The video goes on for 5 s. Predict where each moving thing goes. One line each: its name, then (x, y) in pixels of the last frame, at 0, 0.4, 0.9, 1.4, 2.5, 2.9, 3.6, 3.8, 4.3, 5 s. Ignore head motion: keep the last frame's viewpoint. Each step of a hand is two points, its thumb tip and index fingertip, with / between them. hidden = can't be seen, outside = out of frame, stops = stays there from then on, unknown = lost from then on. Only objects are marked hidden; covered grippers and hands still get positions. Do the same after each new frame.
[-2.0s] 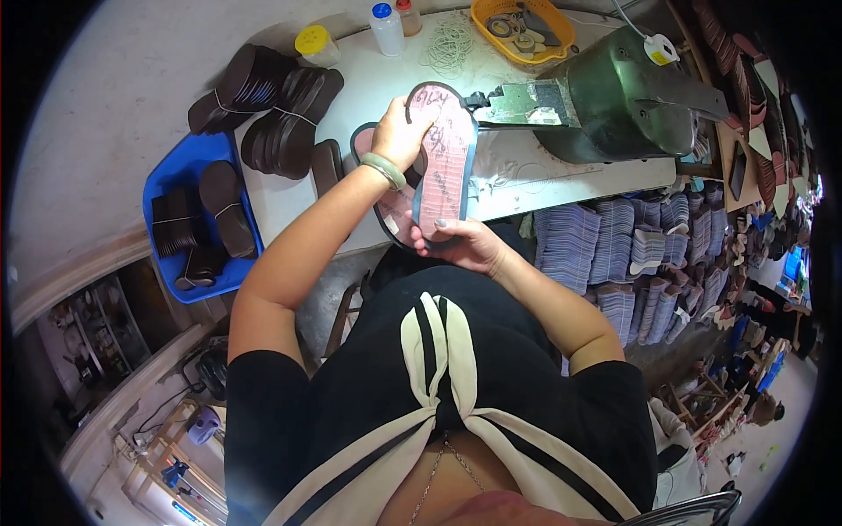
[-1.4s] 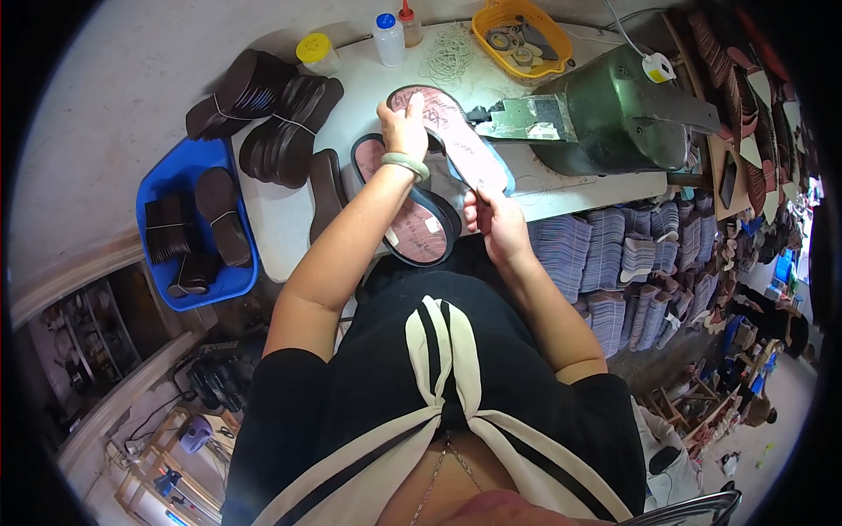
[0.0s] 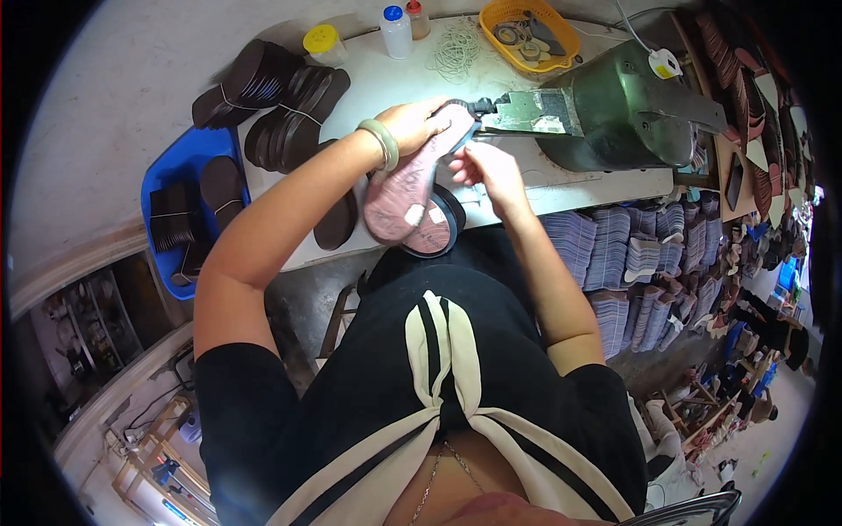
pink insole with dark edging: (414, 174) (466, 178) (465, 141) (350, 127) (334, 181) stops
pink insole with dark edging: (428, 226) (428, 226) (428, 226) (428, 226) (417, 160) (451, 120) (429, 110) (417, 114) (412, 152) (459, 161)
left hand: (446, 123)/(447, 101) (459, 121)/(442, 105) (453, 91)/(427, 77) (373, 112)/(365, 91) (425, 162)/(435, 151) (451, 109)/(449, 104) (443, 116)/(458, 93) (442, 113)/(452, 101) (442, 122)/(442, 106) (444, 110)/(416, 103)
right hand: (470, 149)/(457, 157) (484, 216)/(480, 191) (499, 173)/(493, 158) (376, 191)/(380, 152) (430, 182)/(439, 152) (473, 144)/(480, 124) (450, 139)/(438, 157) (456, 132)/(447, 154) (469, 133)/(460, 152) (459, 231)/(436, 226)

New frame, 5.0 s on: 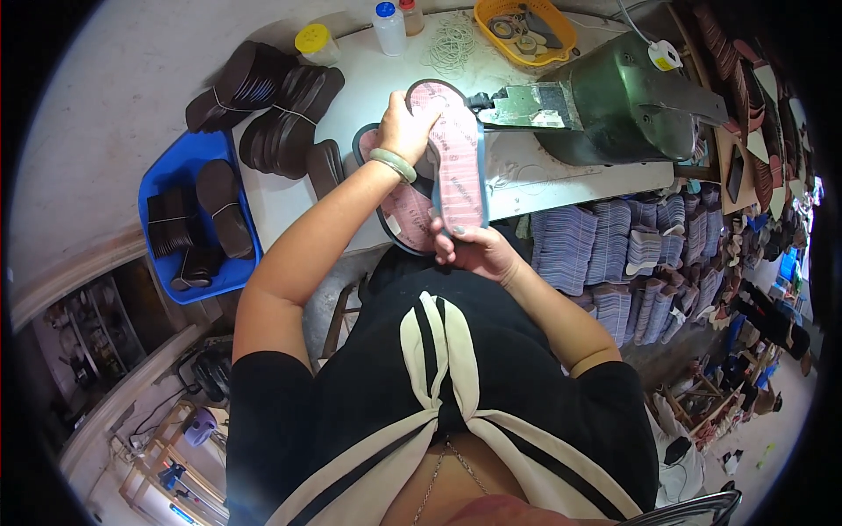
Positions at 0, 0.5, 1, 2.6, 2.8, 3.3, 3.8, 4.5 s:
pink insole with dark edging: (457, 158) (459, 128) (429, 97) (464, 138) (455, 127) (327, 180) stops
pink insole with dark edging: (404, 204) (404, 204) (404, 204) (404, 204) (404, 204) (383, 184) (370, 184) (430, 127)
left hand: (440, 107)/(411, 100) (423, 80)/(385, 84) (453, 108)/(459, 93) (448, 86)/(422, 77) (444, 77)/(419, 67) (331, 154)/(330, 139) (383, 194)/(399, 183) (434, 129)/(429, 117)
right hand: (459, 230)/(435, 225) (487, 175)/(468, 189) (457, 132)/(436, 146) (494, 168)/(488, 151) (488, 157)/(481, 141) (378, 250)/(364, 204) (397, 226)/(407, 166) (445, 148)/(453, 124)

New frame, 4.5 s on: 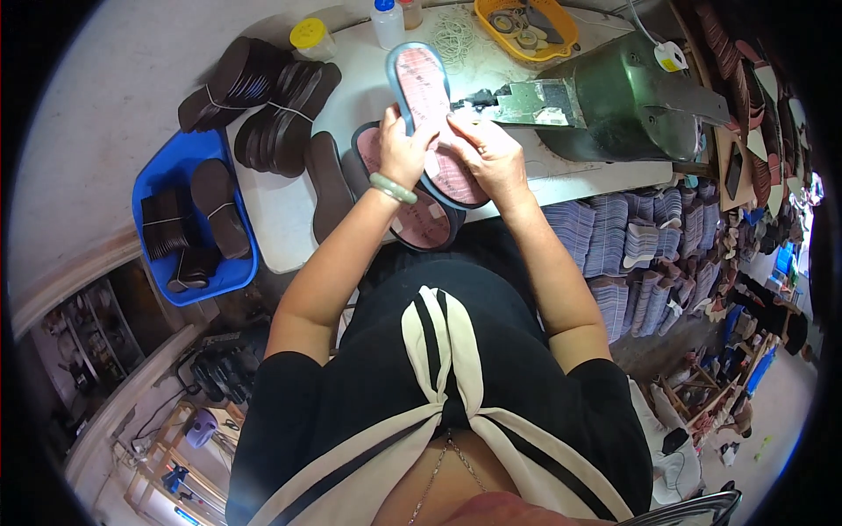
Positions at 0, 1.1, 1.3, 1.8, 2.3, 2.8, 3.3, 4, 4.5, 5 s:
pink insole with dark edging: (435, 125) (417, 113) (410, 127) (426, 167) (460, 153) (460, 121) (423, 91) (413, 176) (475, 167) (465, 131)
left hand: (436, 125)/(430, 113) (432, 106)/(445, 94) (430, 114)/(440, 100) (439, 121)/(428, 103) (445, 103)/(415, 101) (426, 73)/(383, 64) (451, 102)/(458, 89) (449, 113)/(444, 98) (459, 107)/(433, 92) (447, 74)/(419, 64)
right hand: (448, 145)/(456, 121) (460, 120)/(448, 148) (465, 119)/(453, 145) (464, 155)/(446, 162) (462, 221)/(438, 220) (486, 163)/(469, 178) (458, 124)/(439, 140) (477, 133)/(463, 144) (497, 201)/(489, 177) (500, 157)/(493, 143)

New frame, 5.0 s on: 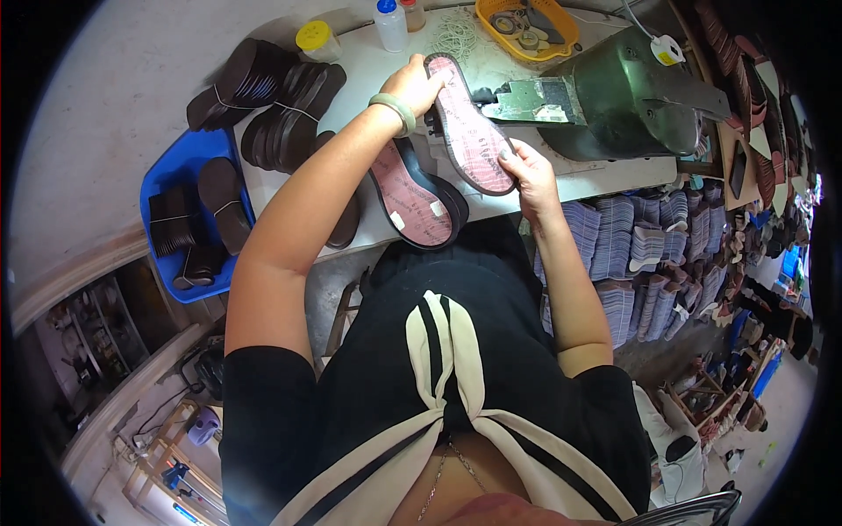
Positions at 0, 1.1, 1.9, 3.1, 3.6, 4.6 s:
pink insole with dark edging: (464, 128) (328, 174) stops
pink insole with dark edging: (407, 193) (393, 173) (447, 113) (410, 128) (432, 161) (452, 114)
left hand: (448, 74)/(421, 64) (394, 192)/(408, 181) (449, 103)/(445, 96) (433, 110)/(434, 99) (440, 114)/(427, 100) (428, 70)/(381, 66)
right hand: (501, 155)/(494, 141) (411, 206)/(413, 160) (474, 132)/(476, 112) (466, 116)/(458, 138) (458, 162)/(445, 173) (483, 152)/(465, 167)

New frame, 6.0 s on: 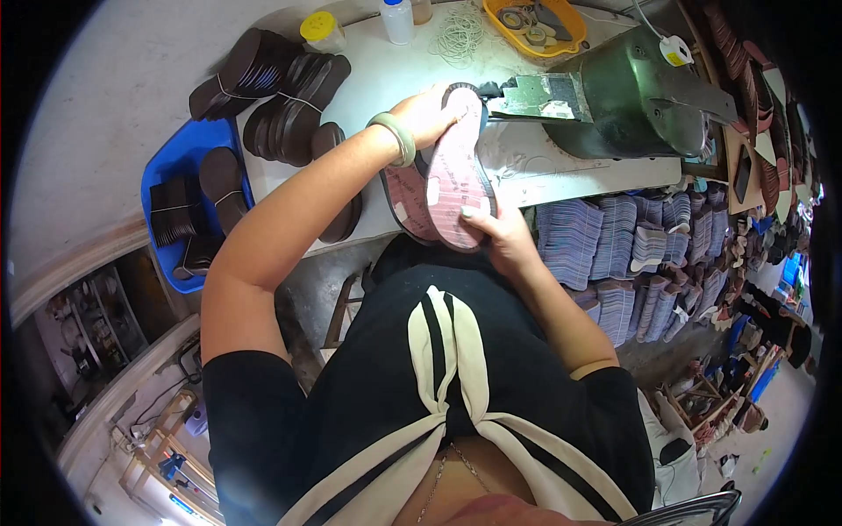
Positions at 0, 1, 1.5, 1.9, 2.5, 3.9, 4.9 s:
pink insole with dark edging: (457, 168) (442, 111) (326, 182) stops
pink insole with dark edging: (409, 195) (409, 195) (401, 169) (385, 167) (422, 159) (448, 102) (422, 150)
left hand: (462, 109)/(451, 88) (442, 64)/(414, 52) (328, 158)/(323, 147) (392, 174)/(407, 164) (420, 187)/(432, 172) (459, 71)/(438, 34) (449, 109)/(440, 88)
right hand: (467, 210)/(464, 181) (473, 148)/(472, 131) (407, 239)/(389, 203) (409, 241)/(396, 192) (457, 108)/(441, 108) (460, 139)/(449, 142) (479, 122)/(468, 135)

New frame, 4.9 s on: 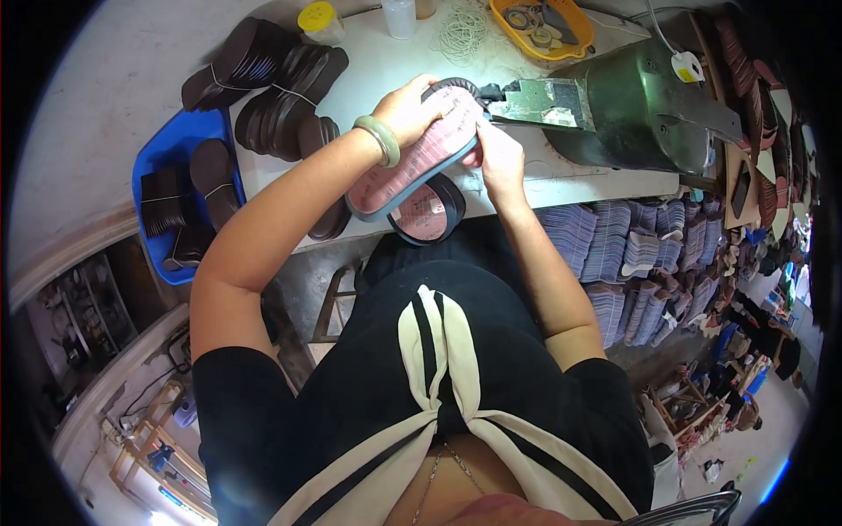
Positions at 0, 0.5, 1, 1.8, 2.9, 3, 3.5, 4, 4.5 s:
pink insole with dark edging: (417, 151) (457, 149) (470, 125) (424, 83) (478, 153) (478, 149) (466, 118) (341, 165) (314, 177)
pink insole with dark edging: (420, 210) (420, 210) (420, 210) (420, 210) (420, 210) (420, 210) (420, 210) (352, 184) (329, 191)
left hand: (447, 109)/(439, 87) (451, 100)/(417, 86) (438, 75)/(397, 81) (455, 91)/(459, 82) (465, 96)/(447, 85) (464, 92)/(445, 81) (452, 64)/(428, 52) (342, 153)/(328, 132) (379, 181)/(394, 168)
right hand: (478, 125)/(466, 137) (450, 225)/(426, 224) (497, 184)/(479, 200) (465, 117)/(443, 132) (502, 191)/(498, 168) (503, 186)/(498, 164) (495, 150)/(491, 134) (387, 234)/(380, 188) (402, 242)/(398, 182)

